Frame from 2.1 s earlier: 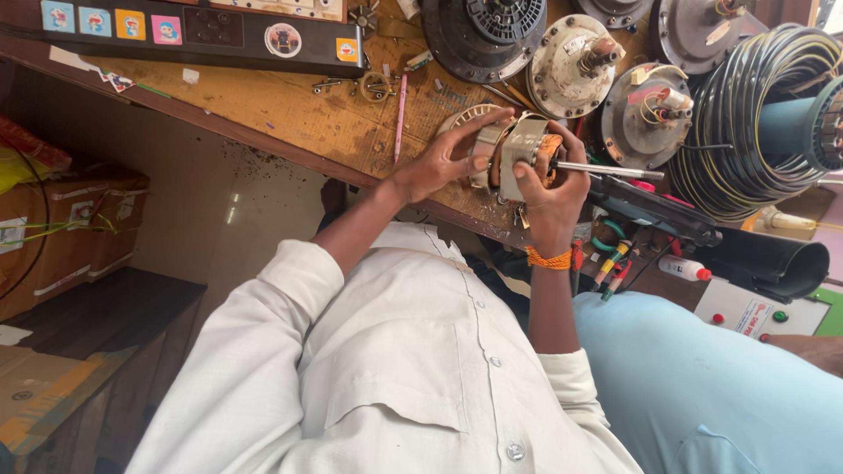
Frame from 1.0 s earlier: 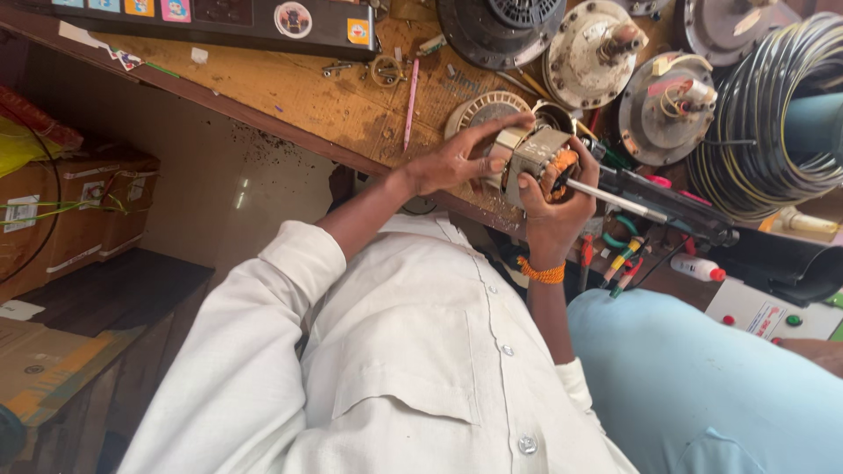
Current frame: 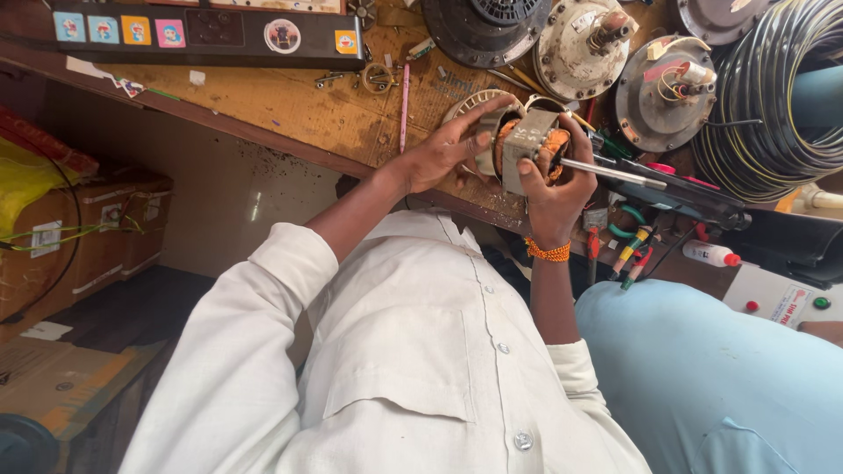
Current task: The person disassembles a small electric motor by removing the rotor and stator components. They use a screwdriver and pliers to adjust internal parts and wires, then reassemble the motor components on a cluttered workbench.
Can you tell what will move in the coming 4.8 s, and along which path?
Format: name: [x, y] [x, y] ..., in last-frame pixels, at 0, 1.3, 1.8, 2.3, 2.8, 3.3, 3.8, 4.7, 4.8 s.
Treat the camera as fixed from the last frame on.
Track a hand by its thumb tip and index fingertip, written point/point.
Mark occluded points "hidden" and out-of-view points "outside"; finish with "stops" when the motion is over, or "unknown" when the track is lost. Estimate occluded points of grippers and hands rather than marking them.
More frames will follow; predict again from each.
motor stator with copper windings: [529, 149] [575, 175] [584, 176] [580, 182] [582, 190] [579, 183] [583, 179] [575, 168] [578, 169]
round metal motor end cap: [485, 142] [540, 163] [542, 166] [544, 162] [546, 167] [545, 161] [534, 154] [587, 173] [587, 173]
rotor with long steel shaft: [564, 162] [607, 189] [613, 196] [609, 200] [611, 206] [609, 198] [612, 195] [566, 159] [584, 160]
left hand: [487, 139]/[506, 98] [547, 215]/[542, 129] [547, 210]/[528, 132] [543, 212]/[551, 123] [552, 216]/[546, 137] [542, 205]/[538, 137] [529, 176]/[514, 126] [585, 164]/[599, 142] [588, 162]/[595, 143]
right hand: [516, 161]/[562, 120] [595, 190]/[593, 145] [591, 195]/[598, 158] [582, 193]/[600, 166] [592, 200]/[599, 169] [581, 190]/[598, 166] [590, 184]/[602, 160] [622, 184]/[591, 143] [621, 184]/[590, 142]

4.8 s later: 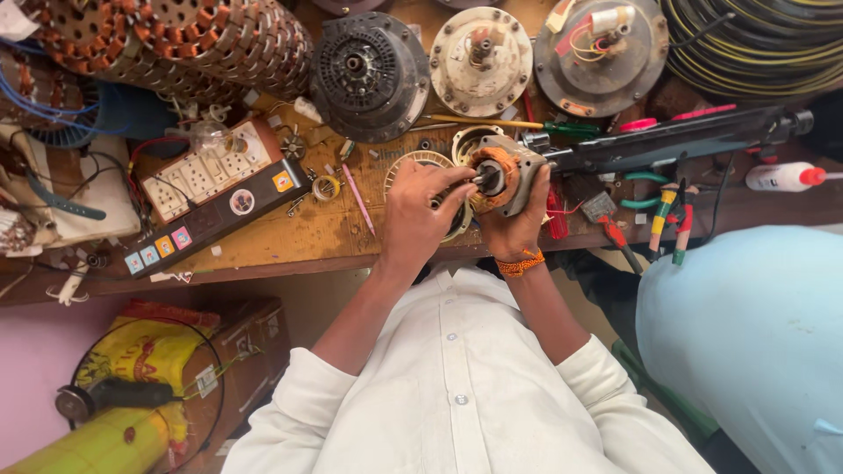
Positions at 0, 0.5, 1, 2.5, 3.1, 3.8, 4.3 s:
motor stator with copper windings: [504, 176] [496, 180] [486, 182] [475, 194] [496, 161] [525, 133] [528, 137]
round metal motor end cap: [457, 215] [457, 215] [457, 215] [436, 153] [421, 141] [431, 132] [438, 161]
rotor with long steel shaft: [489, 176] [475, 184] [464, 186] [516, 195] [458, 175] [519, 126] [510, 136]
left hand: [474, 188]/[470, 169] [465, 192]/[462, 177] [402, 217]/[391, 199] [401, 135]/[449, 110] [405, 136]/[415, 115] [388, 121]/[429, 101] [412, 146]/[421, 139]
right hand: [551, 168]/[505, 143] [536, 174]/[506, 141] [525, 177]/[497, 142] [476, 231]/[492, 160] [533, 173]/[502, 128] [567, 138]/[526, 108] [575, 135]/[532, 99]

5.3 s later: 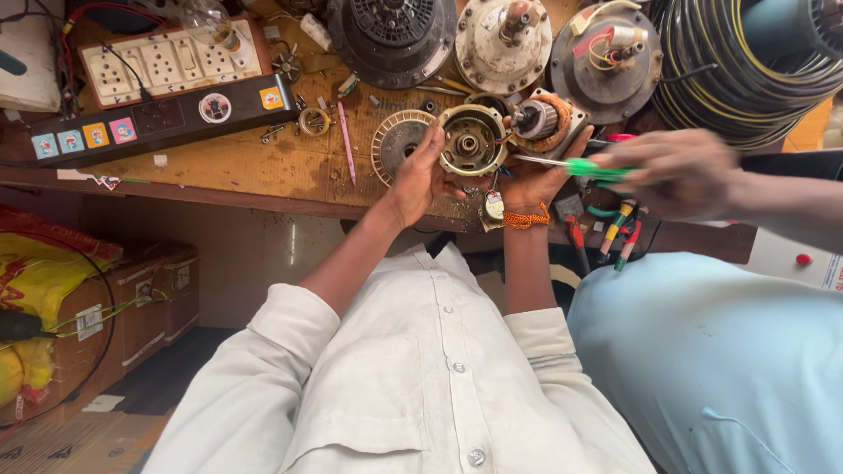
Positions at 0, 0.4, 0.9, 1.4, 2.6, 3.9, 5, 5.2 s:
motor stator with copper windings: [551, 125] [551, 111] [550, 113] [544, 120] [531, 120] [523, 121] [518, 126] [511, 120]
round metal motor end cap: [470, 140] [471, 138] [474, 140] [476, 143] [462, 144] [455, 143] [450, 155] [454, 155]
rotor with long steel shaft: [535, 120] [538, 113] [537, 113] [534, 120] [520, 122] [513, 121] [501, 124] [496, 119]
left hand: [436, 128]/[460, 112] [438, 127]/[456, 104] [444, 134]/[459, 103] [438, 138]/[448, 104] [433, 137]/[440, 103] [428, 138]/[436, 102] [442, 141]/[434, 119] [484, 144]/[476, 101]
right hand: [592, 134]/[547, 101] [592, 127]/[546, 101] [593, 132]/[546, 100] [584, 133]/[549, 101] [570, 130]/[538, 108] [562, 136]/[534, 107] [559, 127]/[531, 110] [554, 127]/[527, 118]

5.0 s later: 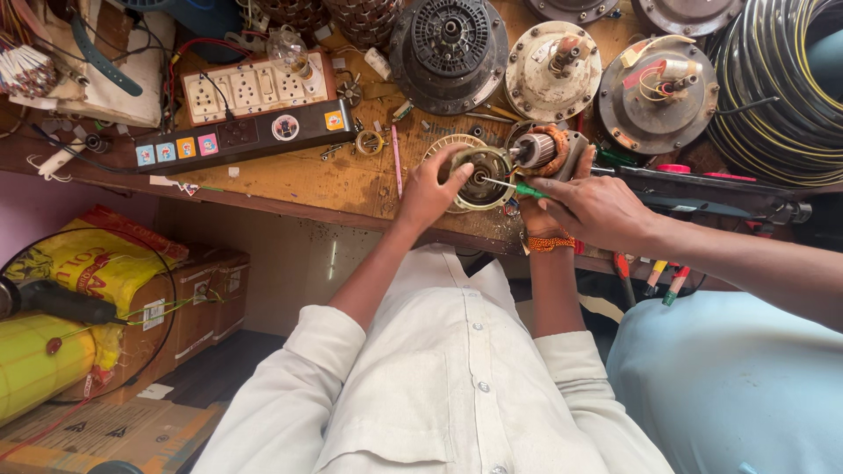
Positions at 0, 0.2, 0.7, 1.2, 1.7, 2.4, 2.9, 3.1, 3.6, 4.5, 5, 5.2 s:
motor stator with copper windings: [549, 153] [543, 147] [562, 134] [549, 147] [564, 135] [563, 134] [556, 128] [555, 130] [550, 128] stops
round metal motor end cap: [479, 178] [482, 178] [482, 178] [482, 178] [482, 178] [482, 178] [472, 164] [472, 163] [461, 164] stops
rotor with long steel shaft: [532, 150] [524, 144] [516, 95] [364, 166] [377, 154] [400, 160] stops
left hand: [473, 164]/[467, 144] [513, 169]/[507, 129] [529, 107]/[511, 68] [357, 181]/[348, 164] [375, 162]/[369, 160] [436, 168]/[444, 168] [465, 156]/[474, 146] [461, 157]/[470, 145] [446, 152]/[465, 149] [443, 156]/[462, 148] stops
right hand: [591, 155]/[562, 138] [585, 156]/[558, 146] [599, 140]/[568, 142] [555, 207]/[516, 187] [581, 153]/[558, 139] [593, 156]/[572, 142] [581, 151]/[565, 143] [577, 151]/[563, 144] [570, 146]/[560, 146] stops

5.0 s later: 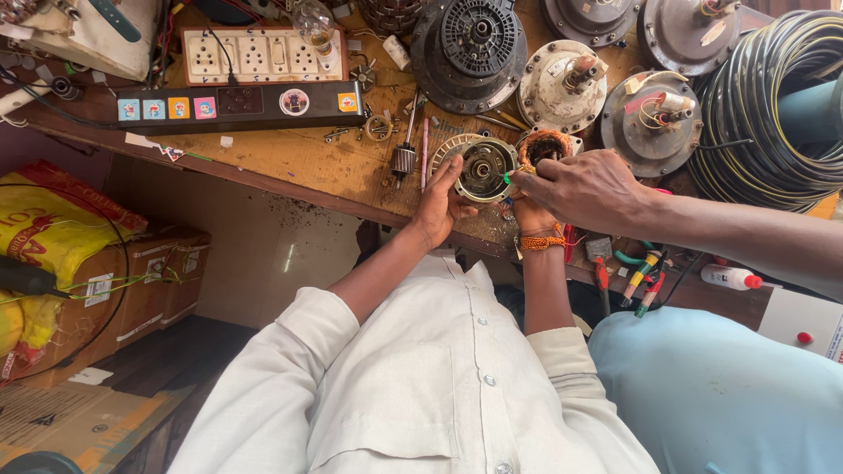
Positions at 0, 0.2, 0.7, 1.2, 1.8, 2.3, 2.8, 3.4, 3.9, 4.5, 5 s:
motor stator with copper windings: [547, 150] [546, 150] [545, 156] [543, 151] [549, 155] [546, 156] [542, 154] [507, 149] stops
round metal motor end cap: [483, 170] [483, 169] [482, 171] [478, 170] [480, 170] [474, 170] [474, 179] [468, 202] [472, 205] stops
small green-handled screwdriver: [507, 178] [507, 178] [507, 178] [507, 178] [507, 178] [507, 178] [507, 178] [507, 178] [507, 178] [507, 178] [631, 237]
left hand: [454, 157]/[470, 152] [454, 159]/[471, 153] [454, 159]/[472, 154] [474, 168]/[463, 150] [475, 173]/[472, 153] [473, 172]/[470, 163] [474, 181]/[468, 172] [466, 205]/[457, 192] [469, 209]/[469, 214] [458, 214]/[462, 217] [459, 223]/[455, 213]
right hand: [564, 168]/[555, 165] [564, 172]/[554, 164] [579, 168]/[552, 151] [587, 155]/[550, 134] [593, 160]/[549, 136] [589, 161]/[547, 138] [580, 145]/[541, 134] [518, 127]/[510, 123] [519, 118]/[508, 117] [621, 273]/[615, 266] [632, 255]/[641, 237]

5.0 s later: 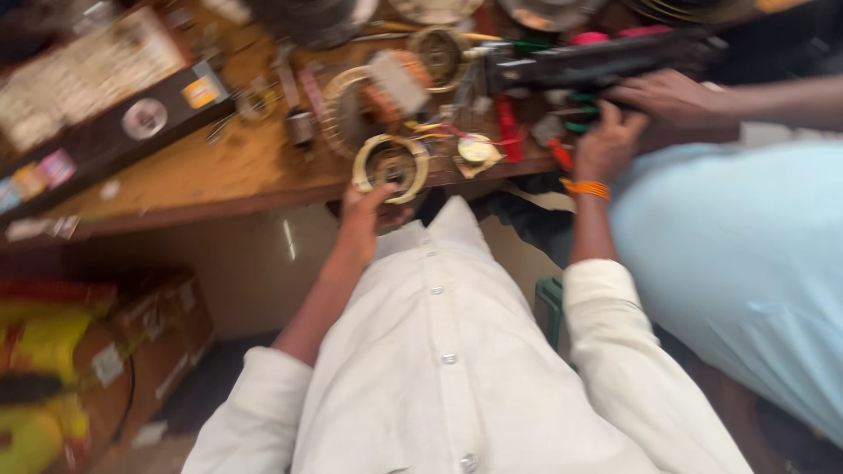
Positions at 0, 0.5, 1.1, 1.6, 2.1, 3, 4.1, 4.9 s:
round metal motor end cap: [391, 169] [403, 166] stops
small green-handled screwdriver: [582, 113] [575, 105] [422, 170] [402, 180] [410, 200] [428, 176] [410, 175] [408, 176]
left hand: [391, 186]/[386, 173] [398, 184]/[390, 165] [403, 184]/[399, 170] [407, 182]/[404, 166] [411, 177]/[399, 165] [407, 181]/[404, 168] stops
right hand: [599, 125]/[602, 101] [559, 125]/[562, 111] [419, 178]/[427, 161] [396, 194]/[402, 175] [395, 195]/[397, 186] [428, 183]/[433, 170] [404, 183]/[416, 171] [405, 177]/[413, 168]

